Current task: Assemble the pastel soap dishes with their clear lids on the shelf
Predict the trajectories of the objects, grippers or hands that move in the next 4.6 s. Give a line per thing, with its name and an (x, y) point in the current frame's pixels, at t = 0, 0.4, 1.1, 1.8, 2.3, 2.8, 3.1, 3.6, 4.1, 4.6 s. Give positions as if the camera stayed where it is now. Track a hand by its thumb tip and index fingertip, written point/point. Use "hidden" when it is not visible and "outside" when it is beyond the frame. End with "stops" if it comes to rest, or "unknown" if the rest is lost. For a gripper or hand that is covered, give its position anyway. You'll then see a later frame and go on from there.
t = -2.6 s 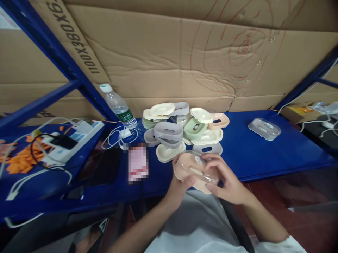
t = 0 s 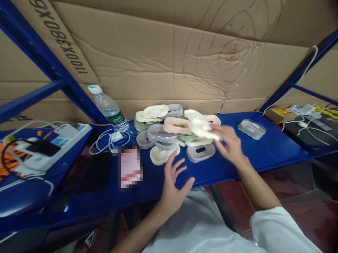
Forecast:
cream scalloped base tray: (203, 129) (220, 117) (228, 121) stops
grey slotted soap dish: (251, 130) (251, 130) (255, 134) (202, 175) (195, 170) (198, 172) (197, 170) (190, 169) (192, 110) (196, 110)
clear lid with sticker: (252, 127) (252, 127) (256, 131) (202, 169) (219, 117) (211, 111) hidden hidden hidden hidden
cream scalloped base tray: hidden hidden hidden hidden (197, 170) (199, 172) (197, 170) (192, 187) (190, 172) (186, 170)
left hand: (192, 177)/(174, 155) (194, 182)/(199, 170) (195, 183)/(198, 175) (210, 199)/(189, 157) (199, 183)/(184, 155) (200, 186)/(185, 158) (200, 185)/(182, 157) (196, 191)/(174, 159) (193, 186)/(175, 157) (191, 185)/(172, 156)
right hand: (213, 138)/(207, 132) (221, 119)/(220, 117) (240, 129)/(247, 122) (204, 188)/(203, 158) (214, 119)/(219, 109) (210, 113)/(212, 107) (218, 138)/(211, 126) (208, 178)/(197, 169) (197, 108)/(195, 110) (199, 186)/(188, 173)

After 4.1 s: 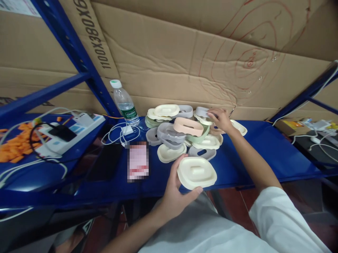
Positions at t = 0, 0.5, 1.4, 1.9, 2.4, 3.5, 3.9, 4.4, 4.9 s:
peach slotted soap dish: (188, 126) (188, 126) (188, 126) (188, 126) (188, 126) (188, 126) (187, 127) (188, 164) (182, 175)
cream scalloped base tray: (197, 173) (193, 171) (239, 150) stops
grey slotted soap dish: (202, 153) (202, 153) (201, 154) (193, 162) (190, 169) (187, 177) (184, 176) (179, 181) (181, 179)
left hand: (201, 187)/(184, 156) (200, 186)/(182, 154) (191, 184)/(188, 168) (190, 183)/(189, 168) (175, 176)/(172, 163) (184, 193)/(186, 179) (181, 193)/(181, 180) (179, 191)/(166, 167) (179, 193)/(174, 171)
right hand: (208, 111)/(205, 113) (206, 188)/(197, 174) (214, 165)/(210, 155) (204, 173)/(198, 166) (202, 168)/(195, 162) (201, 171)/(194, 163) (194, 141)/(192, 129) (201, 175)/(193, 169) (191, 190)/(184, 185)

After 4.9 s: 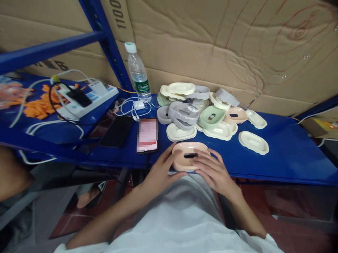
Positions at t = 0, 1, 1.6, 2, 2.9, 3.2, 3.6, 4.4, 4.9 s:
peach slotted soap dish: (190, 155) (232, 149) (237, 151) stops
clear lid with sticker: (184, 112) (184, 112) (184, 112) (184, 112) (184, 112) (184, 112) (184, 112) (188, 151) (186, 152)
cream scalloped base tray: (254, 143) (254, 143) (253, 141) (258, 141) (191, 161) (188, 151) (188, 151) (188, 154) (187, 155)
grey slotted soap dish: (187, 160) (190, 157) (186, 152) (189, 151) (187, 151) (186, 151) (186, 152) (186, 156) (184, 158)
left hand: (184, 172)/(182, 150) (185, 170)/(184, 159) (180, 165)/(182, 157) (176, 163)/(183, 158) (182, 166)/(184, 156) (182, 165)/(185, 155) (181, 165)/(185, 156) (183, 167)/(174, 143) (183, 168)/(176, 143)
right hand: (197, 171)/(191, 165) (238, 161)/(234, 155) (255, 146)/(253, 140) (263, 153)/(262, 150) (209, 162)/(207, 148) (200, 161)/(195, 149) (201, 136)/(197, 120) (195, 169)/(188, 145) (191, 167)/(183, 146)

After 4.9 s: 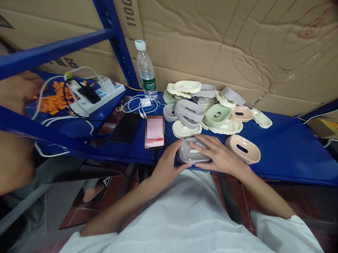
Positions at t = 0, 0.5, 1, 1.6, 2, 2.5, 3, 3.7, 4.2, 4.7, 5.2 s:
peach slotted soap dish: (243, 149) (243, 149) (243, 149) (243, 149) (243, 149) (218, 146) (211, 144) (197, 148) stops
clear lid with sticker: (194, 148) (194, 150) (199, 152) (266, 136) (263, 131) (270, 132) stops
grey slotted soap dish: (194, 153) (194, 155) (200, 156) (265, 139) (263, 133) (269, 134) stops
cream scalloped base tray: (187, 129) (187, 129) (187, 129) (187, 129) (187, 129) (187, 129) (190, 149) (196, 148) stops
clear lid with sticker: hidden hidden hidden hidden hidden hidden hidden (206, 103) (205, 101) (206, 99) (220, 120)
left hand: (189, 164)/(184, 139) (190, 166)/(184, 140) (183, 164)/(182, 142) (152, 147)/(151, 140) (168, 149)/(171, 144) (196, 155)/(196, 138) (190, 158)/(194, 150) (190, 160)/(193, 149) (190, 160)/(193, 149) (190, 160)/(194, 150) (187, 158)/(190, 141)
right hand: (197, 163)/(190, 143) (198, 165)/(190, 145) (200, 169)/(194, 149) (260, 142)/(275, 133) (260, 136)/(263, 125) (214, 160)/(205, 151) (208, 157)/(199, 148) (218, 123)/(217, 112) (205, 106)/(202, 102) (214, 96)/(211, 93) (232, 119)/(226, 117)

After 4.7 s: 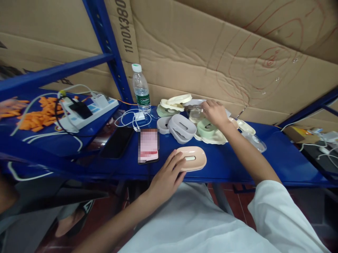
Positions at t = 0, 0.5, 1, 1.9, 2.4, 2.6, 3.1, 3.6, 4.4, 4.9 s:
peach slotted soap dish: (190, 159) (192, 159) (195, 162) (191, 162) (190, 161) (199, 162) (251, 155) stops
clear lid with sticker: (197, 112) (210, 132) (195, 158) (192, 159) (191, 157) (200, 159) (253, 152) stops
grey slotted soap dish: (183, 126) (183, 126) (183, 126) (183, 126) (183, 126) (183, 126) (183, 126) (189, 133) (224, 154) (217, 152)
grey slotted soap dish: (180, 136) (180, 136) (180, 136) (180, 136) (180, 136) (180, 136) (180, 136) (183, 140) (193, 155) (186, 147)
cream scalloped base tray: (215, 138) (215, 138) (215, 138) (215, 138) (215, 138) (215, 138) (215, 138) (215, 138) (215, 138) (223, 138)
left hand: (185, 172)/(189, 161) (182, 170)/(185, 153) (181, 171)/(183, 152) (184, 172)/(185, 154) (183, 171)/(183, 154) (183, 172)/(184, 154) (179, 154)/(183, 144) (186, 160)/(192, 153) (190, 165)/(191, 162) (187, 164)/(193, 153)
right hand: (204, 110)/(202, 107) (221, 131)/(216, 129) (204, 174)/(199, 154) (203, 173)/(195, 161) (195, 175)/(189, 159) (205, 177)/(201, 161) (250, 158)/(256, 145) (190, 146)/(185, 138) (233, 167)/(226, 158) (218, 146)/(214, 139)

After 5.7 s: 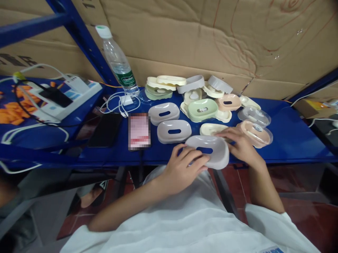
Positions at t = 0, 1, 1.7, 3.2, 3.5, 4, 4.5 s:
grey slotted soap dish: (208, 151) (196, 146) (189, 150) stops
cream scalloped base tray: (213, 130) (197, 147) (188, 151) stops
clear lid with sticker: (194, 96) (194, 96) (194, 95) (202, 144) (195, 146) (191, 147) (191, 147)
grey slotted soap dish: (191, 84) (191, 84) (188, 85) (178, 104) stops
left hand: (203, 165)/(206, 159) (192, 162)/(198, 156) (182, 165)/(185, 160) (184, 164)/(185, 150) (183, 164)/(186, 150) (183, 165)/(183, 152) (181, 164)/(182, 154)
right hand: (217, 140)/(213, 137) (208, 160)/(201, 153) (199, 92)/(197, 92) (213, 152)/(220, 131) (205, 152)/(210, 133) (196, 163)/(192, 148) (200, 161)/(194, 149)

